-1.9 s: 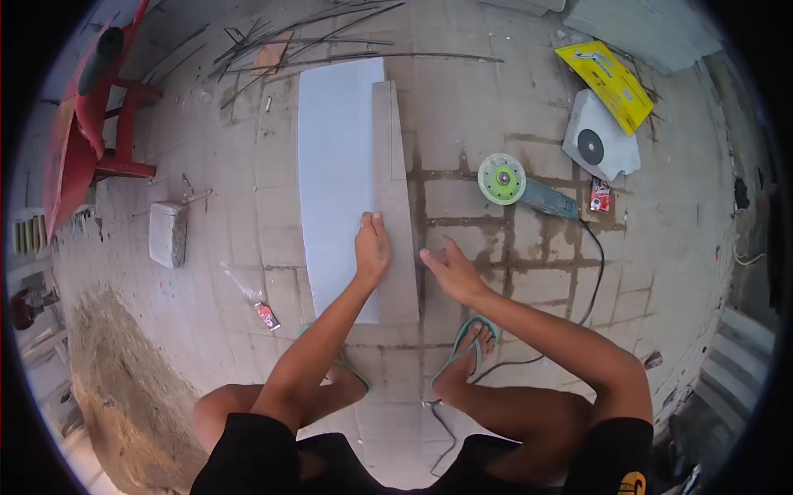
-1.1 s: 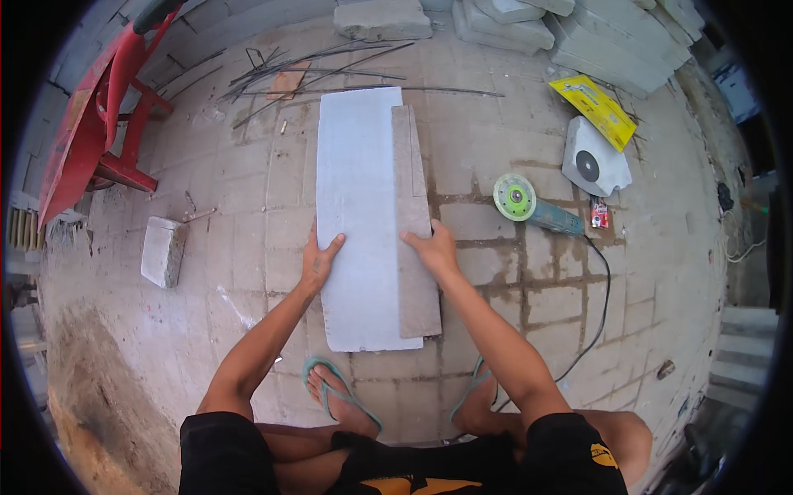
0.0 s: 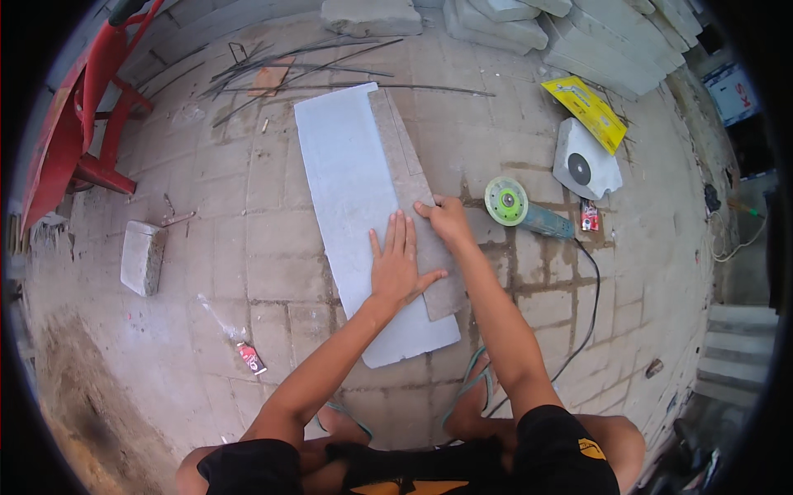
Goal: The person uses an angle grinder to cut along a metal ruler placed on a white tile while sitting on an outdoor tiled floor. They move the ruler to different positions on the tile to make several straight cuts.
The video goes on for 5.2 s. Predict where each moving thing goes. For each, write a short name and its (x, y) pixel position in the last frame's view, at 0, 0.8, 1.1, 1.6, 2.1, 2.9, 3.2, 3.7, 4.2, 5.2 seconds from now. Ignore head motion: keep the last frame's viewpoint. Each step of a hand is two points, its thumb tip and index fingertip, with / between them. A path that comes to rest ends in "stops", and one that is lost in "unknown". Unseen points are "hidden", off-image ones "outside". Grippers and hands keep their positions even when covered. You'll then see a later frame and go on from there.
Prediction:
teal angle grinder with green disc: (528, 214) (528, 214) (528, 214) (529, 214) (517, 213) (555, 114) (515, 100) (505, 123) (391, 108) (365, 112)
right hand: (417, 204)/(420, 203) (418, 201)/(419, 199) (415, 203)/(428, 201) (543, 231)/(553, 198) (529, 243)/(537, 205) (545, 130)/(531, 134) (495, 103)/(495, 115) (487, 129)/(486, 140) (378, 124)/(386, 130) (350, 121)/(363, 128)

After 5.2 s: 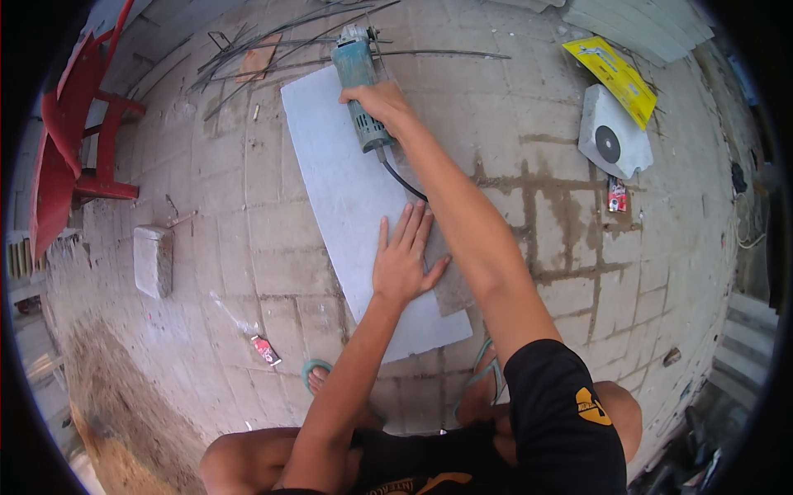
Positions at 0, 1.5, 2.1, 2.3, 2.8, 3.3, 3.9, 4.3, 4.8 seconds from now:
teal angle grinder with green disc: (361, 87) (360, 83) (360, 81) (361, 82) (363, 82) (366, 90) (369, 101) (372, 109) (375, 123)
right hand: (342, 101)/(360, 105) (340, 97)/(358, 97) (340, 95)/(355, 86) (340, 97)/(357, 97) (341, 96)/(356, 99) (345, 102)/(360, 104) (348, 113)/(366, 116) (352, 122)/(368, 125) (354, 134)/(370, 136)

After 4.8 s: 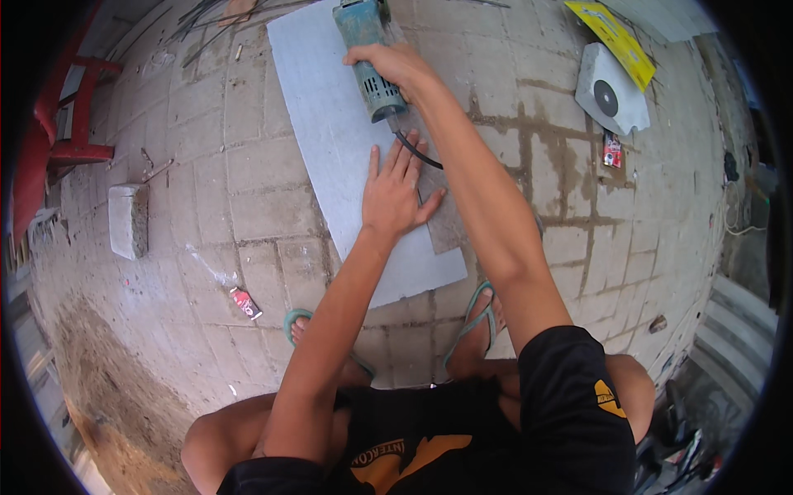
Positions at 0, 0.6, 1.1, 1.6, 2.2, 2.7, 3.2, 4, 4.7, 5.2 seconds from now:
teal angle grinder with green disc: (368, 52) (371, 65) (375, 76) (379, 87) (383, 99) (386, 109) (390, 119) (393, 130) (385, 97) (371, 48)
narrow grey-brown tile strip: (414, 125) (415, 134) (419, 144) (422, 148) (425, 150) (427, 151) (428, 152) (430, 155) (416, 110) (408, 119)
left hand: (439, 190)/(419, 142) (438, 189)/(420, 140) (434, 191)/(418, 141) (438, 191)/(414, 153) (438, 191)/(419, 148) (436, 190)/(424, 150) (420, 175)/(431, 153) (412, 177)/(424, 163) (442, 191)/(418, 149) (440, 194)/(420, 144)
right hand: (345, 61)/(361, 67) (349, 75)/(364, 83) (355, 87)/(370, 95) (358, 98)/(373, 108) (362, 113)/(378, 121) (367, 124)/(381, 135) (371, 133)/(383, 143) (373, 146)/(385, 155) (367, 111)/(379, 117) (349, 58)/(362, 68)

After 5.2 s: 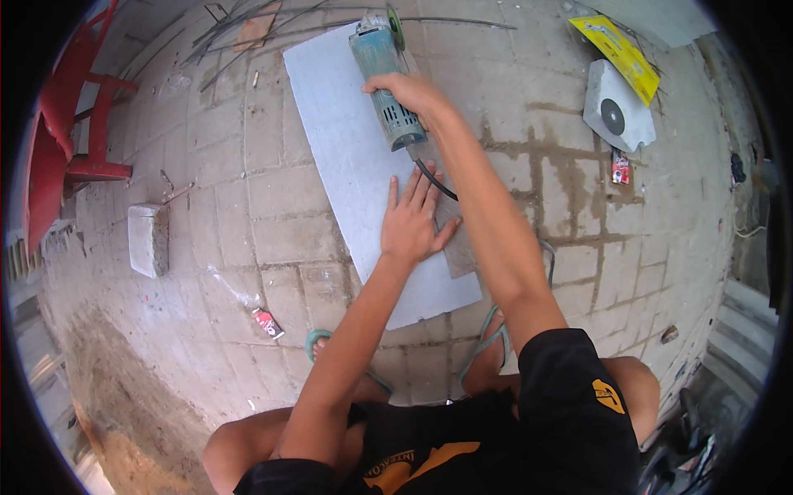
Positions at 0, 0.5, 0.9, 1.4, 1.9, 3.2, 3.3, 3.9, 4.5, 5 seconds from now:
teal angle grinder with green disc: (385, 79) (376, 53) (373, 42) (375, 52) (376, 49) (377, 56) (377, 57) (380, 65) (382, 70) (379, 46)
right hand: (365, 90)/(378, 98) (354, 62)/(367, 71) (350, 53)/(361, 61) (354, 61)/(367, 68) (352, 58)/(365, 66) (353, 64)/(366, 72) (353, 64)/(366, 73) (359, 73)/(373, 81) (360, 78)/(371, 86) (355, 50)/(367, 59)

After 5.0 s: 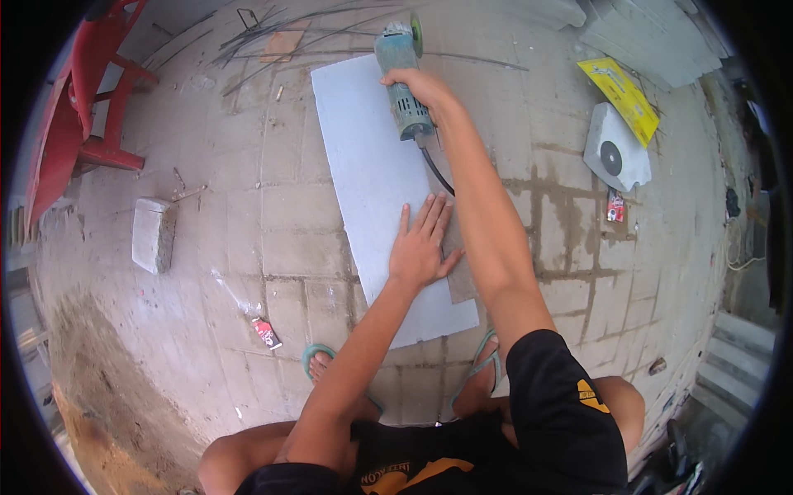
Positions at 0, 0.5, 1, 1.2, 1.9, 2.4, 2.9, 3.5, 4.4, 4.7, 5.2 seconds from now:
teal angle grinder with green disc: (403, 78) (504, 20) (500, 54) (443, 70) (399, 84) (402, 85) (404, 85) (403, 88) (407, 95) (405, 88) (408, 96)
narrow grey-brown tile strip: (435, 174) (445, 170) (441, 150) (442, 161) (430, 171) (433, 169) (434, 167) (435, 166) (436, 170) stops
left hand: (459, 248)/(445, 203) (475, 294)/(457, 239) (468, 264)/(451, 209) (465, 269)/(449, 214) (462, 273)/(449, 222) (466, 273)/(452, 221) unknown
right hand: (381, 79)/(390, 89) (479, 17)/(487, 30) (482, 56)/(487, 69) (426, 76)/(428, 86) (381, 91)/(393, 99) (385, 92)/(397, 99) (384, 92)/(396, 101) (385, 94)/(397, 103) (388, 100)/(400, 107) (388, 93)/(398, 102) (389, 101)/(399, 110)

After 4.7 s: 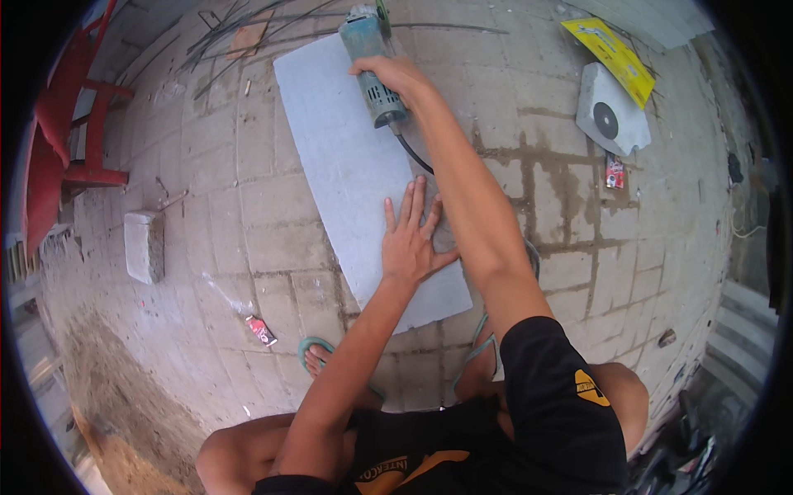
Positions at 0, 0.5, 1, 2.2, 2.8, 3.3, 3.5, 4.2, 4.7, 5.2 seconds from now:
teal angle grinder with green disc: (372, 64) (375, 72) (378, 88) (382, 96) (372, 62) (373, 58) (374, 69) (381, 95) (386, 109) (381, 93)
narrow grey-brown tile strip: (414, 144) (416, 148) (418, 154) (420, 156) (416, 151) (417, 150) (419, 149) (423, 156) (427, 161) (422, 155)
right hand: (353, 71)/(367, 80) (354, 80)/(368, 87) (359, 98)/(373, 106) (362, 106)/(376, 112) (352, 70)/(364, 77) (354, 70)/(367, 76) (354, 77)/(368, 84) (363, 105)/(379, 113) (367, 120)/(381, 126) (362, 103)/(375, 110)

